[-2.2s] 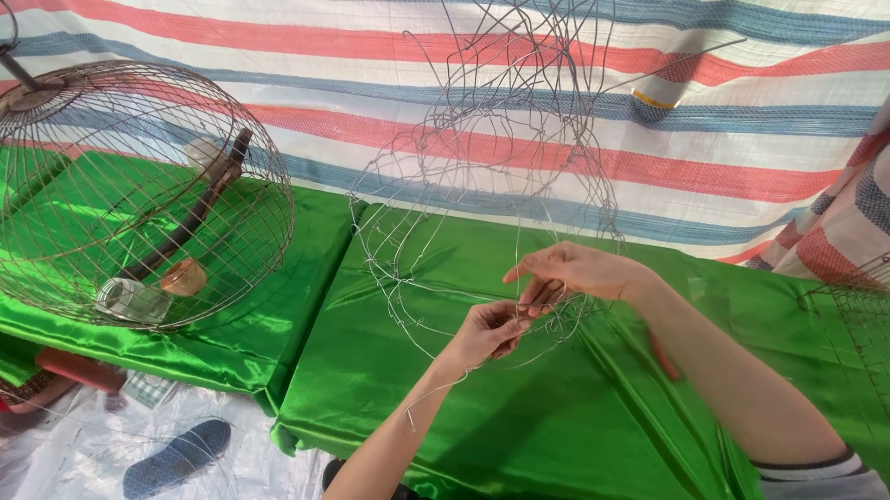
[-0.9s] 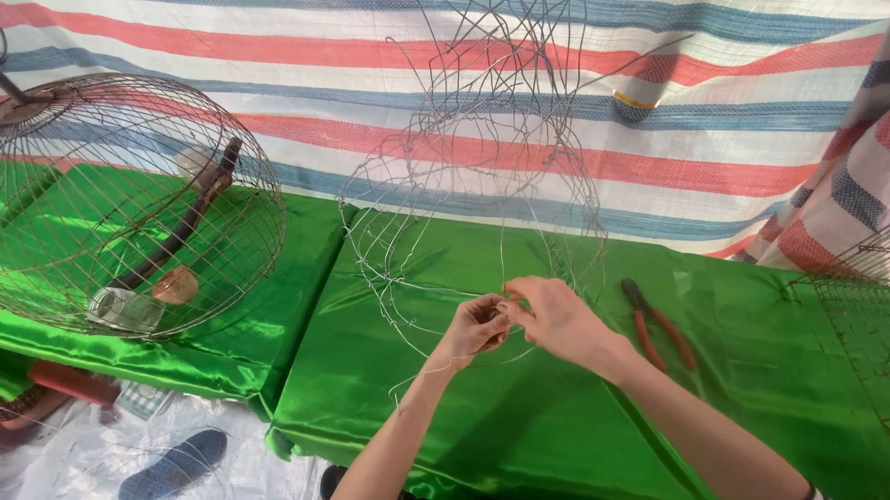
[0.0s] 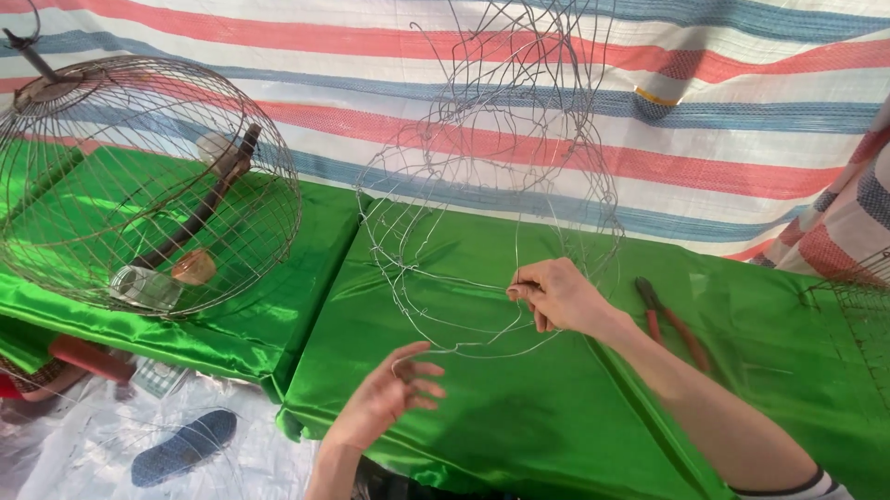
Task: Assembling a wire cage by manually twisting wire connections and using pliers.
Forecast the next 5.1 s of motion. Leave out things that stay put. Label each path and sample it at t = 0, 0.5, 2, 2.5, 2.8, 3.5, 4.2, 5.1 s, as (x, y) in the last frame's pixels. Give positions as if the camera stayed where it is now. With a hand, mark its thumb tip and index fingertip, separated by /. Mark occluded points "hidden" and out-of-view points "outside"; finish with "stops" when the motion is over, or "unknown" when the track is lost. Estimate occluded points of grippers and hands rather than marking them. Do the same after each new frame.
left hand: (413, 390)/(430, 346) (443, 355)/(435, 354) (499, 249)/(504, 233) (483, 205)/(476, 178) (483, 209)/(465, 195) (474, 254)/(481, 260) (494, 239)/(499, 252) (517, 249)/(501, 212)

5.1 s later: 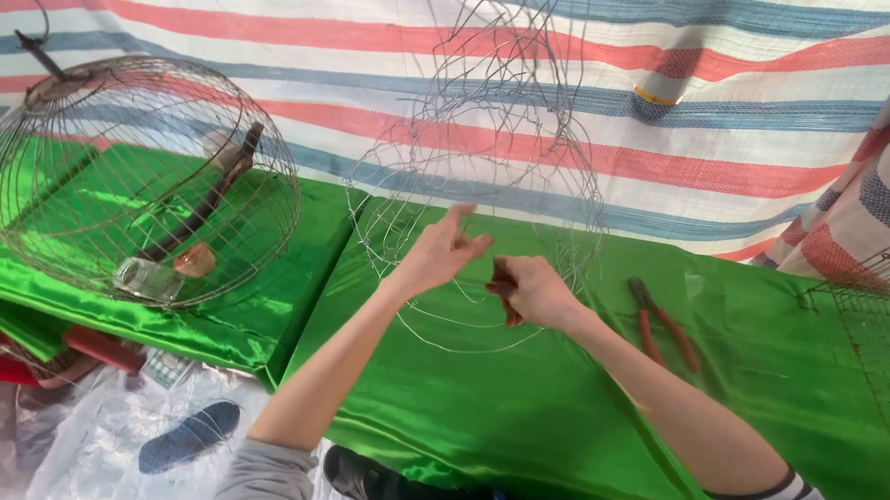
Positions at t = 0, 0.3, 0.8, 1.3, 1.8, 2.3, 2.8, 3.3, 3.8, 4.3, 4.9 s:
left hand: (491, 244)/(480, 209) (482, 226)/(509, 214) (476, 286)/(492, 281) (473, 241)/(490, 238) (509, 211)/(529, 202) (477, 269)/(470, 251) (471, 257)/(482, 260) (456, 271)/(474, 266) (444, 291)/(475, 294) (438, 287)/(461, 299) (503, 339)/(497, 346)
right hand: (491, 287)/(495, 301) (490, 285)/(498, 299) (496, 280)/(498, 290) (495, 285)/(496, 297) (506, 289)/(506, 311) (486, 292)/(497, 294) (499, 296)/(495, 292) (494, 297)/(490, 288) (489, 290)/(482, 295) (483, 275)/(486, 299) (484, 266)/(484, 290)

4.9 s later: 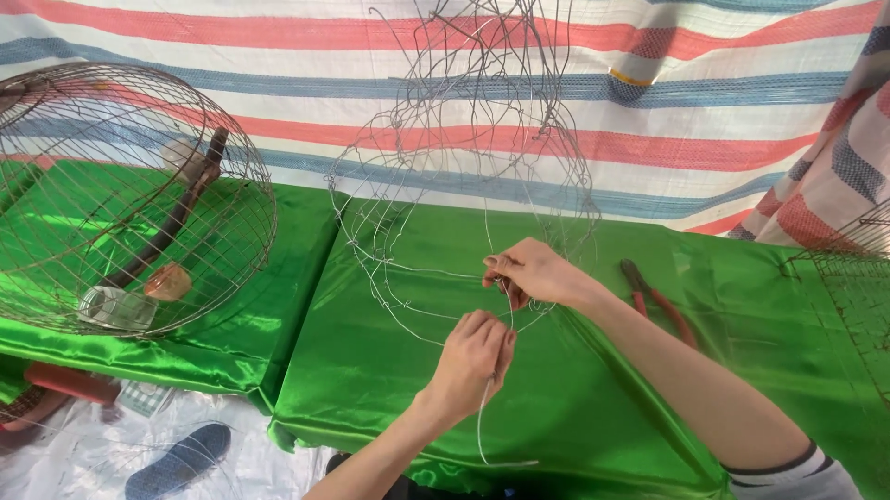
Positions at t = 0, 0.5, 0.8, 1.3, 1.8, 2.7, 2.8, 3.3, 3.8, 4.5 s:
left hand: (514, 337)/(508, 344) (496, 338)/(483, 340) (475, 319)/(479, 313) (494, 309)/(507, 297) (493, 288)/(504, 274) (496, 279)/(502, 270) stops
right hand: (487, 263)/(488, 287) (484, 277)/(486, 284) (492, 296)/(492, 293) (488, 280)/(485, 283) (561, 229)/(527, 212) (552, 247)/(546, 229) (545, 244)/(534, 233) (542, 257)/(526, 231) (537, 235)/(536, 207) (506, 158)/(510, 194)

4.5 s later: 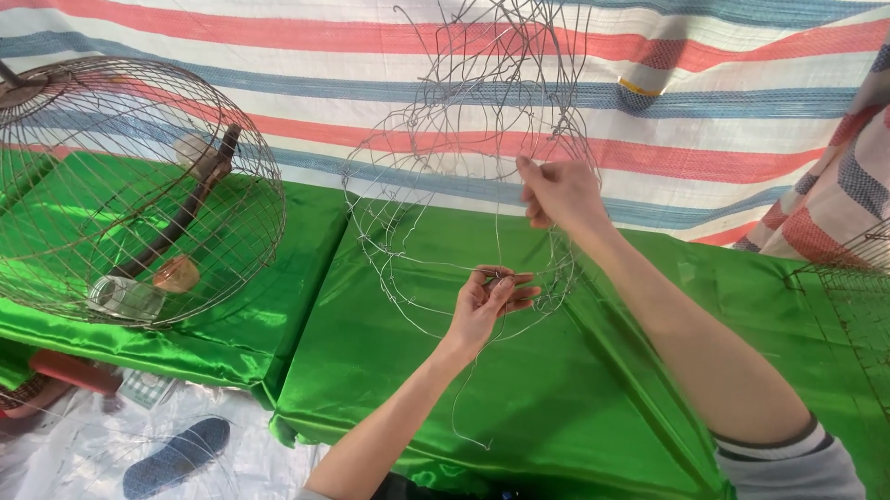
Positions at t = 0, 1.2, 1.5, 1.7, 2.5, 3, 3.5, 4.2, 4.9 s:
left hand: (510, 278)/(510, 272) (517, 281)/(521, 267) (516, 280)/(521, 269) (515, 284)/(519, 272) (492, 326)/(507, 312) (498, 298)/(505, 296) (496, 295)/(499, 285) (495, 336)/(507, 314) (487, 333)/(497, 325)
right hand: (521, 163)/(522, 199) (504, 202)/(496, 249) (505, 199)/(498, 246) (507, 201)/(493, 243) (491, 264)/(489, 285) (488, 274)/(485, 285) (490, 260)/(481, 275) (485, 263)/(481, 277) (488, 242)/(483, 255)

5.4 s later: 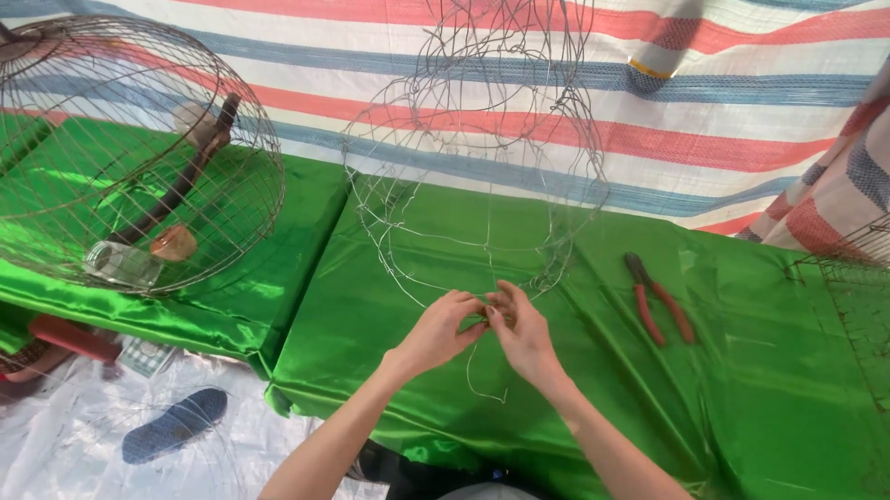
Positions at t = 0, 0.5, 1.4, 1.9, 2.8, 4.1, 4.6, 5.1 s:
left hand: (486, 329)/(489, 320) (497, 244)/(482, 238) (502, 232)/(495, 251) (500, 233)/(493, 254) (505, 218)/(481, 250) (506, 217)/(494, 246) (493, 210)/(484, 232) (493, 307)/(496, 292)
right hand: (490, 314)/(498, 285) (495, 307)/(474, 301) (489, 317)/(470, 307) (493, 308)/(475, 291) (488, 332)/(473, 325) (482, 315)/(479, 301) (476, 314)/(476, 308) (478, 303)/(477, 298)

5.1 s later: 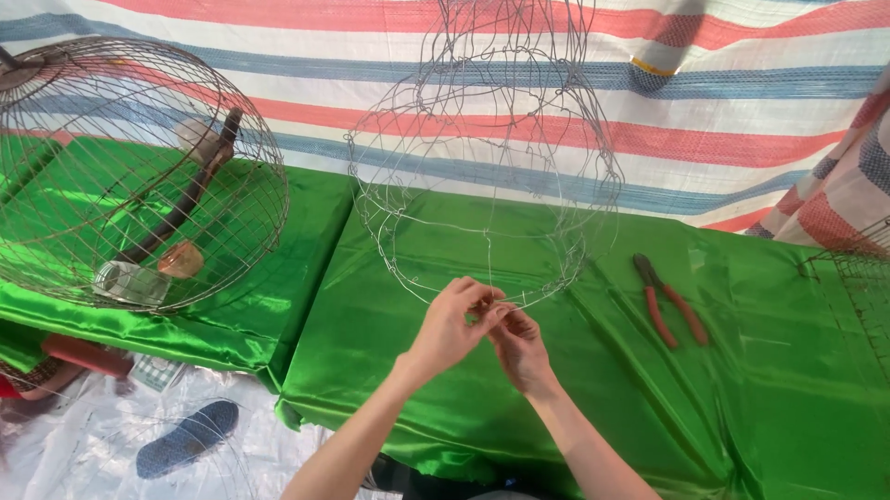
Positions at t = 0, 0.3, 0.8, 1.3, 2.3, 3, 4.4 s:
unfinished silver wire cage frame: (488, 147) (489, 144) (488, 147) (487, 148) (489, 166) (487, 164) (494, 197)
left hand: (501, 316)/(504, 300) (496, 307)/(499, 293) (495, 315)/(507, 306) (494, 321)/(489, 319) (492, 338)/(492, 342) (496, 341)/(494, 347) (478, 361)/(477, 366)
right hand: (485, 312)/(484, 306) (487, 314)/(489, 300) (487, 316)/(492, 302) (492, 320)/(493, 311) (585, 356)/(567, 335) (647, 137)/(649, 122) (629, 185)/(609, 200)

